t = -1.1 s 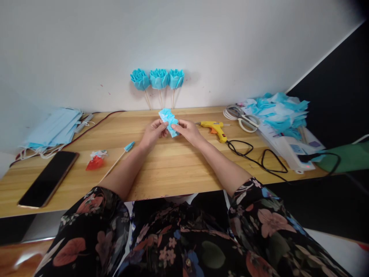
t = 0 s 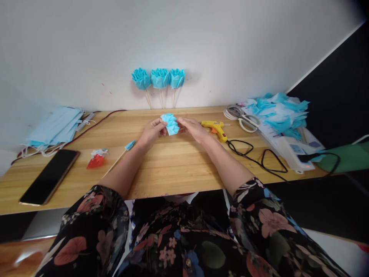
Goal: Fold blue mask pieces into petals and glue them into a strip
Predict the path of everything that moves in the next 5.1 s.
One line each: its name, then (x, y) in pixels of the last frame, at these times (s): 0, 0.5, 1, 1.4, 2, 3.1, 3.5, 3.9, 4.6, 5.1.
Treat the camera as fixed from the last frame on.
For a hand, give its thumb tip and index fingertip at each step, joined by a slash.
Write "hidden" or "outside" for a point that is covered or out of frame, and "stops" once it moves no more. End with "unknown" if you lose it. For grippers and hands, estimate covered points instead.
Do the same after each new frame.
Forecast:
left hand: (170, 123)/(164, 129) (170, 121)/(167, 129) (172, 125)/(166, 131) (172, 125)/(165, 131) (169, 122)/(162, 129) (169, 123)/(163, 127) (170, 124)/(163, 127) (174, 127)/(168, 129) stops
right hand: (176, 119)/(173, 126) (174, 126)/(174, 127) (174, 126)/(172, 127) (174, 126)/(174, 127) (173, 128)/(172, 128) (172, 129)/(172, 131) (174, 124)/(174, 129) (175, 125)/(174, 127) (176, 121)/(173, 119) (176, 122)/(174, 122)

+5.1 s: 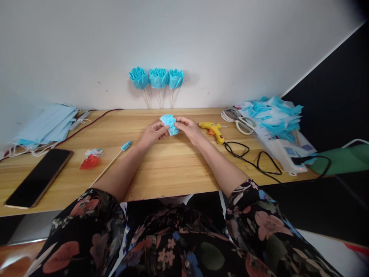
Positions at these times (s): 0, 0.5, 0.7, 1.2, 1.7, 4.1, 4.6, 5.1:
blue mask petal strip: (170, 124) (169, 124) (169, 124) (172, 126) (173, 136) stops
left hand: (172, 126)/(166, 132) (172, 129)/(166, 133) (171, 128)/(165, 133) (175, 131)/(168, 137) (156, 114)/(158, 124) unknown

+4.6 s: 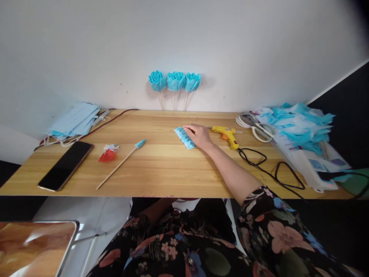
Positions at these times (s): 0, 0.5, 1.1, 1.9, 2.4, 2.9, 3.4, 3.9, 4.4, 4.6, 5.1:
blue mask petal strip: (184, 138) (184, 138) (184, 138) (188, 130) (188, 132) (187, 133) (187, 132) (185, 134) (188, 134) (188, 130) (186, 126)
right hand: (184, 129)/(180, 129) (192, 125)/(186, 120) (181, 128)/(181, 129) (187, 118)/(188, 114) (186, 117)/(184, 116) (186, 119)/(184, 118) (189, 117)/(185, 118) (185, 118)/(182, 119) (186, 118)/(183, 115) (192, 113)/(187, 110) (191, 113)/(184, 116)

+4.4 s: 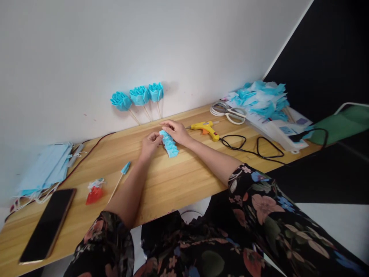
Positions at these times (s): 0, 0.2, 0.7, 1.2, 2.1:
blue mask petal strip: (169, 143) (167, 139) (164, 137) (166, 138) (168, 141)
left hand: (165, 135)/(162, 138) (161, 133)/(158, 135) (159, 130)/(157, 135) (160, 132)/(158, 135) (165, 132)/(161, 137)
right hand: (163, 128)/(159, 126) (166, 121)/(161, 119) (165, 122)/(160, 126) (162, 128)/(166, 133) (162, 127)/(168, 133)

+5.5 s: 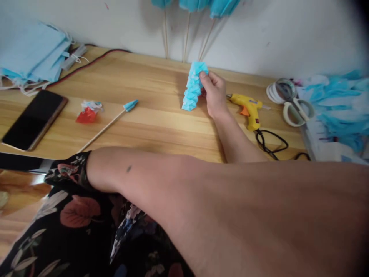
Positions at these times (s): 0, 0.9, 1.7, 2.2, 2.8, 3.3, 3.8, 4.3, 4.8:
blue mask petal strip: (194, 86) hidden (191, 98) (189, 93) (192, 89) (189, 81) (190, 83) stops

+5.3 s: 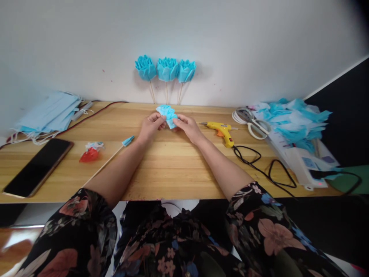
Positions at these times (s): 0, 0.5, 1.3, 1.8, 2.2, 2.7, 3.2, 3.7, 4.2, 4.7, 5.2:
left hand: (168, 115)/(163, 122) (172, 121)/(167, 124) (170, 122)/(166, 125) (169, 118)/(164, 123) (168, 116)/(165, 123) (169, 117)/(169, 124) (172, 121)/(170, 116) (170, 121)/(171, 116) (171, 121)/(168, 116) stops
right hand: (173, 118)/(171, 122) (172, 121)/(175, 125) (176, 119)/(178, 126) (171, 125)/(169, 122) (172, 126)/(167, 117) (173, 123)/(170, 116) (170, 124)/(168, 118) (174, 119)/(171, 114) (173, 121)/(170, 118) stops

